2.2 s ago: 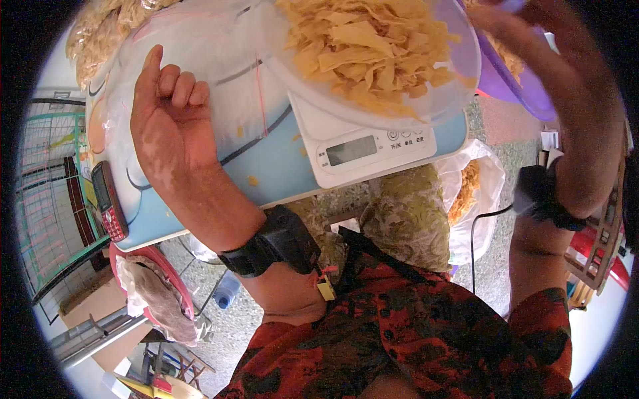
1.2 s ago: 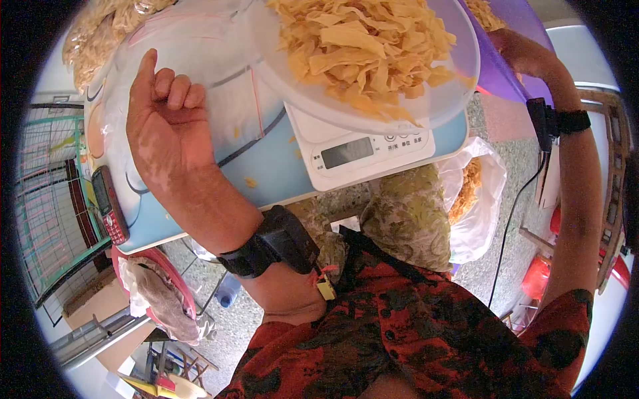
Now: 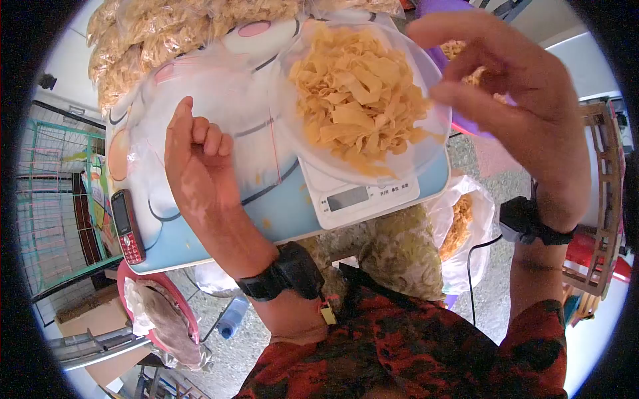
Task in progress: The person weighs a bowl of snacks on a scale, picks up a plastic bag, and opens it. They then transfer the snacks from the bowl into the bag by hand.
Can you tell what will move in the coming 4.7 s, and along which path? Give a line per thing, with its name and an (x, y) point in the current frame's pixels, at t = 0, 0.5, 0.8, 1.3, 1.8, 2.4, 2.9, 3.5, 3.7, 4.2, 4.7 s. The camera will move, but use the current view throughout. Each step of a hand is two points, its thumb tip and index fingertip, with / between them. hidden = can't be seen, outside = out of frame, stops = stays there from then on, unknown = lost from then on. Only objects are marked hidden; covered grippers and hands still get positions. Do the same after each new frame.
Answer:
right hand: (441, 60)/(419, 33) (485, 105)/(480, 90) (453, 109)/(445, 98) (436, 121)/(426, 117) (436, 122)/(428, 121) (429, 80)/(420, 33) (405, 98)/(408, 92) (485, 78)/(488, 69) (495, 78)/(498, 70) (497, 85)/(500, 70) (494, 86)/(498, 67)

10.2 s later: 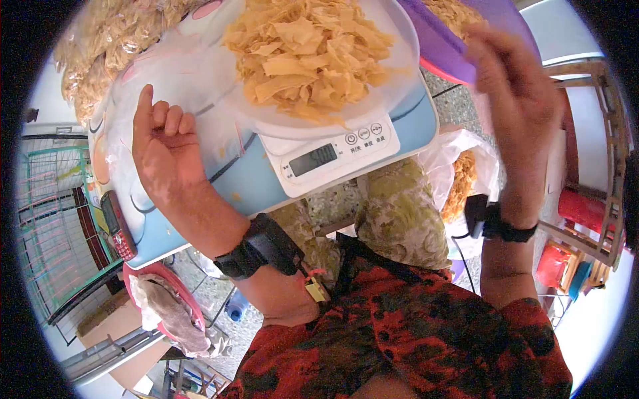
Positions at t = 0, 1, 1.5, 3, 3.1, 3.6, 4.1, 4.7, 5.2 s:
large white plastic bag of snacks: (461, 182) (461, 182) (461, 182) (461, 182) (461, 182) (461, 182) (461, 182) (449, 189) (461, 184)
left hand: (144, 103)/(152, 84) (209, 80)/(208, 75) (212, 90)/(211, 80) (227, 85)/(219, 76) (222, 86)/(213, 75) (228, 88)/(213, 72) (218, 88)/(218, 69) (229, 95)/(208, 75) (235, 96)/(213, 71)
right hand: (481, 47)/(474, 32) (409, 78)/(410, 62) (411, 82)/(412, 65) (502, 112)/(491, 111) (487, 132)/(479, 133) (439, 240)/(451, 206) (492, 204)/(519, 186) (485, 146)/(487, 140) (537, 150)/(538, 146)

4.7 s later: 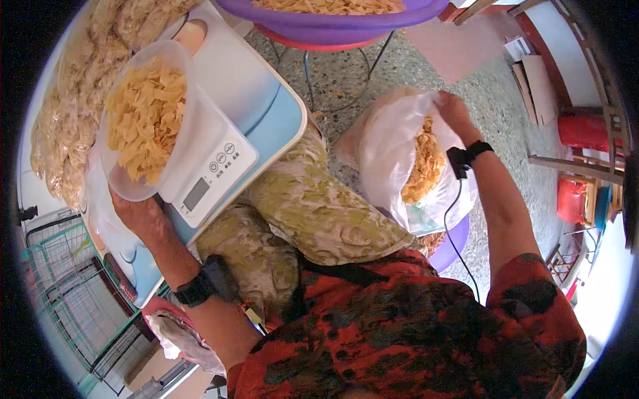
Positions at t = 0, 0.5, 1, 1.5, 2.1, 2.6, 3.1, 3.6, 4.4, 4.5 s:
large white plastic bag of snacks: (411, 158) (429, 147) (436, 138) (441, 135) (424, 118) stops
right hand: (435, 99)/(437, 92) (502, 82)/(502, 77) (443, 125)/(457, 102) (415, 138)/(421, 129) (384, 124)/(384, 109) (318, 141)/(321, 135) (315, 126)/(308, 113) (320, 126)/(316, 118) (340, 105)/(342, 104) (338, 102)/(340, 102)

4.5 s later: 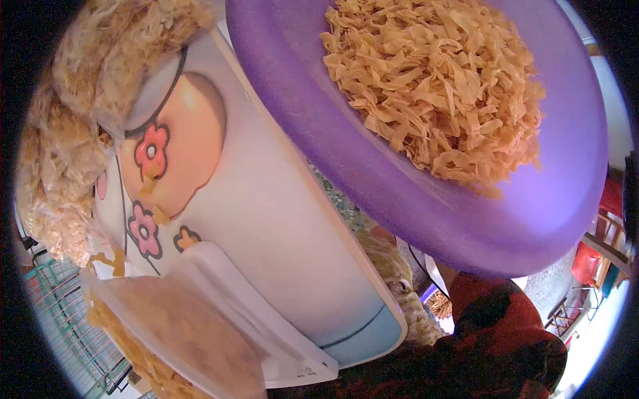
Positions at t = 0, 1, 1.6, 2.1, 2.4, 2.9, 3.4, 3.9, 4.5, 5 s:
right hand: (396, 154)/(397, 155) (489, 269)/(489, 270) (485, 202)/(484, 182) (491, 262)/(482, 258) (434, 345)/(435, 341) (426, 342)/(432, 335) (424, 338)/(430, 331) (314, 390)/(297, 357) (309, 362)/(288, 343) (303, 374)/(282, 360)

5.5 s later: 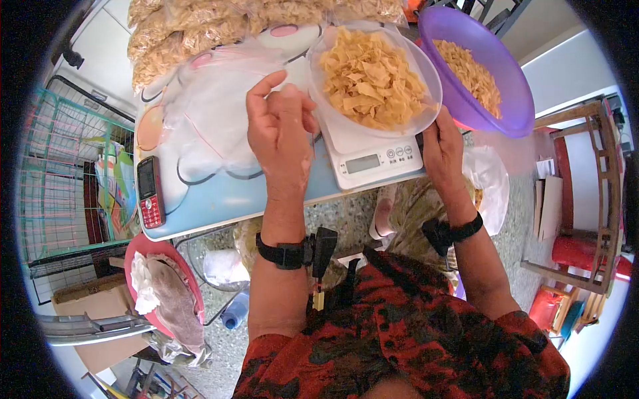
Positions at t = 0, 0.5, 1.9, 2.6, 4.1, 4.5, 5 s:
translucent plastic bowl of snacks: (373, 80) (381, 79) (384, 41) (382, 43) (376, 58) (272, 53) (253, 69)
white digital kitchen scale: (371, 146) (378, 143) (382, 93) (359, 109) stops
clear zip bag with red seal: hidden hidden hidden (225, 117) (246, 131) (240, 143) (236, 155)
left hand: (293, 87)/(287, 75) (316, 94)/(307, 85) (339, 95)/(325, 74) (329, 104)/(320, 86) (274, 125)/(254, 99) (263, 133)/(233, 113) (260, 135)/(228, 118)
right hand: (428, 118)/(424, 99) (433, 114)/(429, 102) (430, 86)/(427, 65) (424, 52)/(417, 45) (448, 78)/(444, 44) (326, 69)/(325, 41) (294, 90)/(306, 47)

